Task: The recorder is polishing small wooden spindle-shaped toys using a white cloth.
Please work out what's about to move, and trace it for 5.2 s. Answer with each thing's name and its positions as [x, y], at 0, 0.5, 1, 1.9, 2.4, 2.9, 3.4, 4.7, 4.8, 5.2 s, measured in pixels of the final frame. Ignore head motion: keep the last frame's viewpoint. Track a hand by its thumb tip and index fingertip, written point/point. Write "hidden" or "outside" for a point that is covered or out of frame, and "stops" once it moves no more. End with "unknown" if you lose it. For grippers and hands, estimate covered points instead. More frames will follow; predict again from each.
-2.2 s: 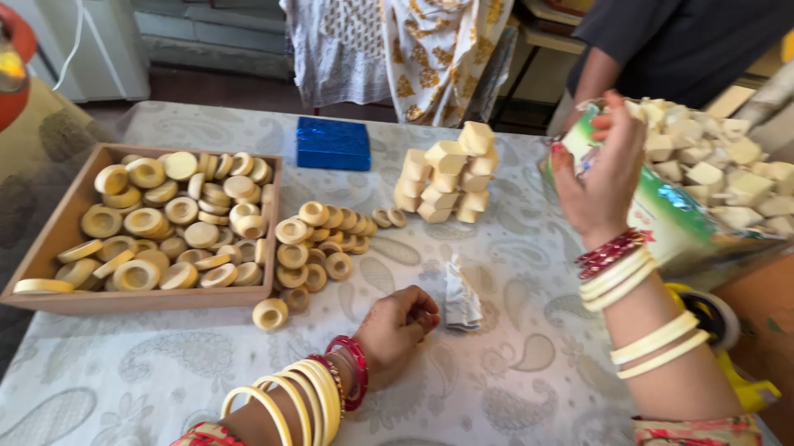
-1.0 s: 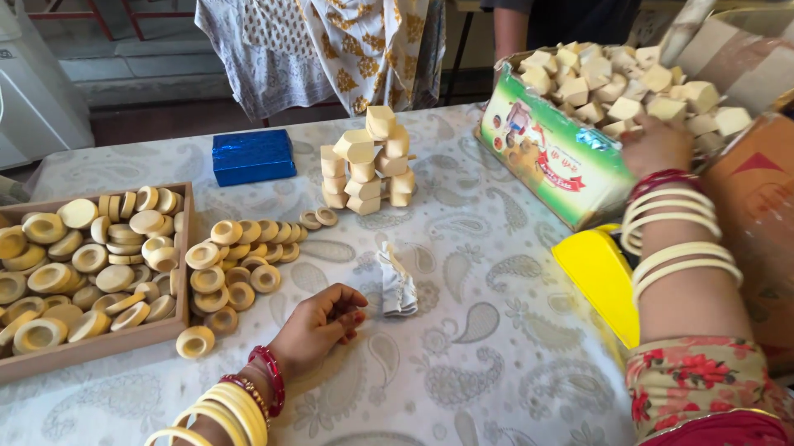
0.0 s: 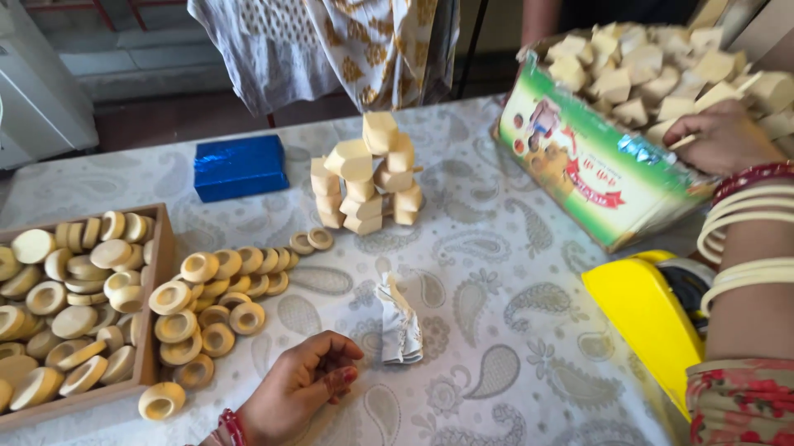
small white cloth: [398, 325] [398, 325] [398, 325] [413, 338] [410, 335] hidden hidden [332, 397] [334, 390] [316, 381]
wooden spindle top: hidden hidden hidden [325, 389] [308, 418] [301, 423] [300, 436] hidden hidden hidden
left hand: [351, 375]/[359, 361] [350, 378]/[358, 363] [362, 359]/[371, 347] [323, 340]/[323, 334] [316, 360]/[305, 357] [290, 388]/[290, 383] [291, 408]/[287, 417] [332, 354]/[346, 369] [330, 350]/[350, 362] [344, 371]/[354, 375]
right hand: [683, 150]/[672, 141] [692, 125]/[697, 127] [630, 267]/[617, 241] [409, 315]/[388, 308] [412, 329]/[398, 328] [383, 388]/[353, 345] [379, 388]/[354, 363] [335, 427]/[319, 417] [335, 430]/[315, 417] [338, 418]/[302, 402]

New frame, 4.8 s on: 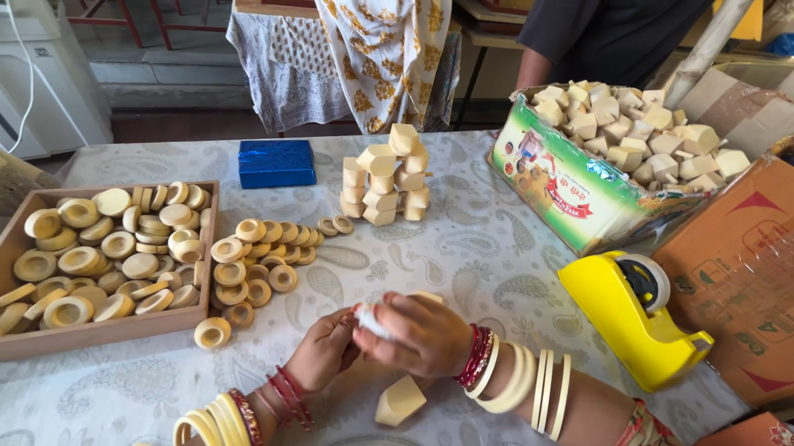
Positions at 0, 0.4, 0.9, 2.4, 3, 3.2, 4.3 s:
small white cloth: [371, 321] [354, 315] hidden hidden hidden [366, 288] [379, 307]
wooden spindle top: hidden hidden hidden [392, 324] [371, 328] [370, 346] [374, 336]
left hand: [353, 315]/[368, 328] [367, 329]/[374, 335] [363, 333]/[359, 329] [390, 347]/[361, 316] [376, 343]/[360, 323] [344, 330]/[368, 328] [368, 354]/[359, 314]
right hand: [369, 355]/[359, 334] [371, 347]/[348, 324] [353, 354]/[339, 310] [397, 299]/[367, 307] [402, 295]/[393, 295] [385, 338]/[368, 302] [389, 317]/[377, 307]

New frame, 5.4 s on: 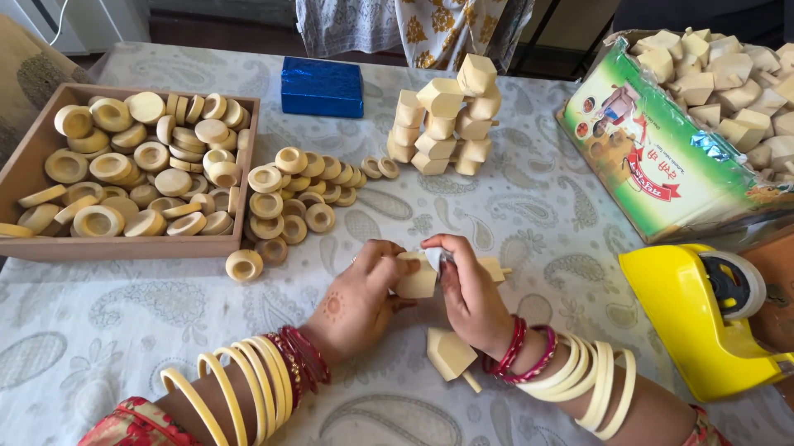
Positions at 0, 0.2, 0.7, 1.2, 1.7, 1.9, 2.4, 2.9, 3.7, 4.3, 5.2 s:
small white cloth: [444, 258] [429, 255] [443, 260] [441, 255] [429, 281] [436, 264] [427, 345] [431, 266] [448, 257] [441, 257] [430, 283]
wooden spindle top: [416, 275] [423, 278] [417, 279] [418, 275] [433, 315] [424, 300] [412, 352] [434, 289] [424, 278] [425, 283] [406, 287]
left hand: [405, 300]/[412, 265] [396, 300]/[419, 277] [415, 301]/[408, 275] [396, 264]/[413, 280] [408, 341]/[435, 343] [397, 316]/[407, 265] [424, 315]/[434, 328] [430, 327]/[441, 285] [394, 298]/[409, 254] [395, 305]/[424, 270] [419, 311]/[415, 266]
right hand: [445, 269]/[428, 250] [437, 272]/[420, 255] [451, 267]/[435, 247] [452, 265]/[438, 248] [443, 275]/[417, 270] [451, 268]/[427, 255] [427, 346]/[427, 352] [443, 268]/[419, 262] [458, 263]/[443, 239] [453, 265]/[434, 245] [450, 282]/[444, 259]

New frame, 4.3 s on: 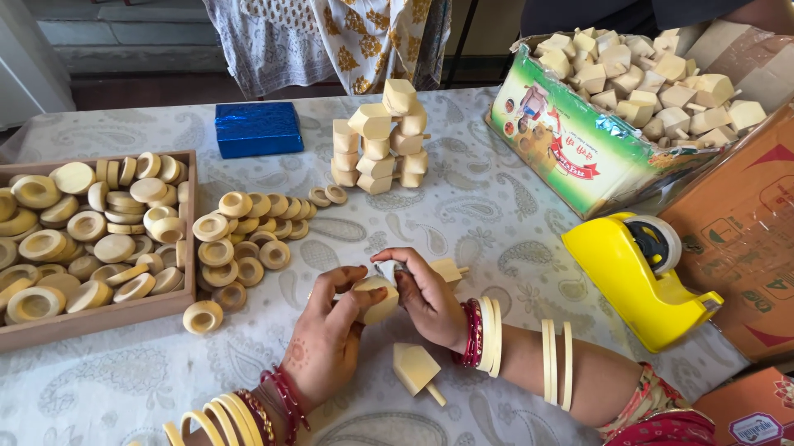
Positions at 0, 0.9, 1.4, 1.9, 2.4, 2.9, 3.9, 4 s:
small white cloth: [387, 270] [375, 299] [387, 306] [368, 336] [368, 347] [378, 322] [386, 285] [386, 286]
wooden spindle top: [376, 299] [356, 307] [357, 295] hidden hidden hidden [362, 294] [363, 297]
left hand: [352, 326]/[371, 286] [373, 327]/[361, 284] [363, 312]/[357, 277] [318, 276]/[361, 287] [342, 293]/[367, 297] [348, 302]/[386, 305] [373, 314]/[370, 279] [373, 313]/[372, 282]
right hand: [399, 275]/[378, 260] [395, 294]/[384, 273] [392, 307]/[376, 293] [382, 334]/[346, 317] [375, 349]/[357, 330] [377, 335]/[370, 332] [389, 287]/[382, 275] [388, 285]/[382, 274]

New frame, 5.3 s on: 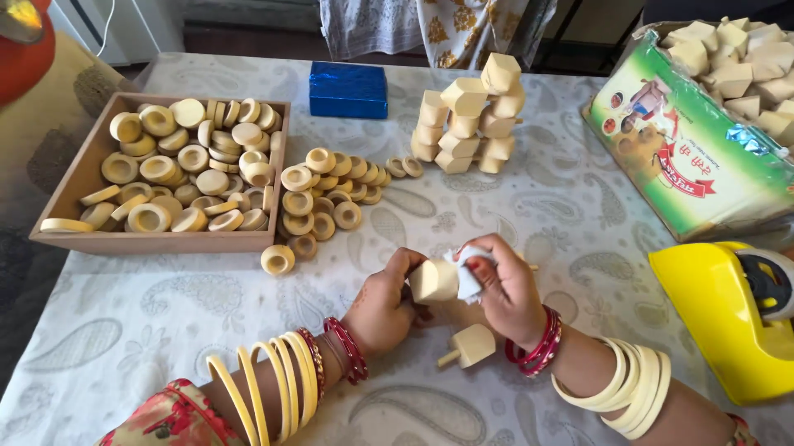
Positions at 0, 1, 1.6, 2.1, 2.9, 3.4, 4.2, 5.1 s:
small white cloth: [470, 274] [436, 255] [447, 273] [453, 263] [455, 247] [463, 271] [460, 301] [485, 291]
wooden spindle top: [434, 281] [428, 281] [426, 269] [427, 267] [300, 159] [367, 195] [435, 307] [418, 287]
left hand: [412, 302]/[426, 267] [427, 297]/[421, 264] [446, 321]/[426, 241] [432, 276]/[426, 242] [307, 192]/[259, 150] [378, 215]/[353, 180] [423, 315]/[428, 270] [429, 304]/[416, 263]
right hand: [472, 262]/[461, 257] [452, 280]/[437, 239] [436, 298]/[427, 244] [460, 269]/[443, 224] [468, 262]/[455, 224] [470, 283]/[460, 274] [455, 313]/[436, 289] [479, 273]/[473, 271]

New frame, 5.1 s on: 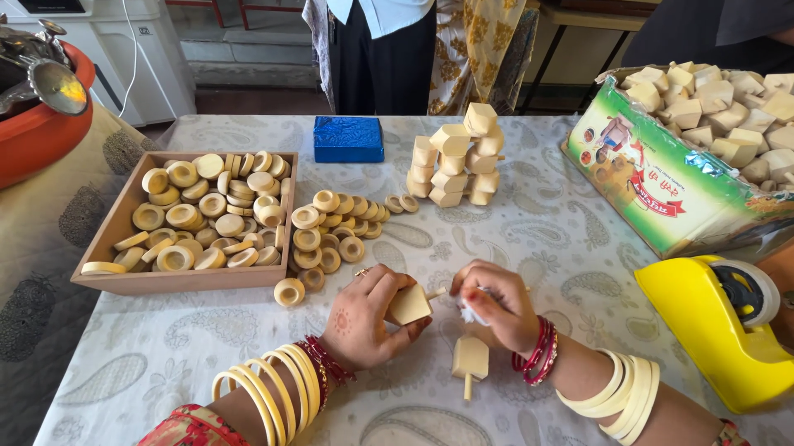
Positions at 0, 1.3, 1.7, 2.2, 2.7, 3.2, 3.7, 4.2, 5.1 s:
small white cloth: [474, 308] [576, 215] [546, 209] [527, 206] [532, 192] [538, 174] [430, 299] [416, 310] [434, 302]
wooden spindle top: [408, 305] [539, 205] [521, 189] [515, 185] [508, 188] [518, 185] stops
wooden spindle top: [470, 357] [470, 357] [470, 357] [470, 357] [470, 357] [465, 351] [397, 303] [406, 308] [420, 315]
left hand: [422, 323]/[409, 285] [408, 305]/[407, 277] [409, 307]/[408, 281] [412, 300]/[409, 275] [411, 305]/[409, 281] [457, 396]/[484, 360] [413, 325]/[410, 285] [388, 318]/[392, 300] [388, 325]/[395, 313]
right hand: [467, 292]/[463, 290] [558, 213]/[564, 211] [544, 196]/[546, 196] [527, 194]/[529, 170] [512, 201]/[505, 177] [531, 173]/[532, 142] [451, 303]/[431, 282] [432, 316]/[418, 293] [438, 318]/[434, 294]

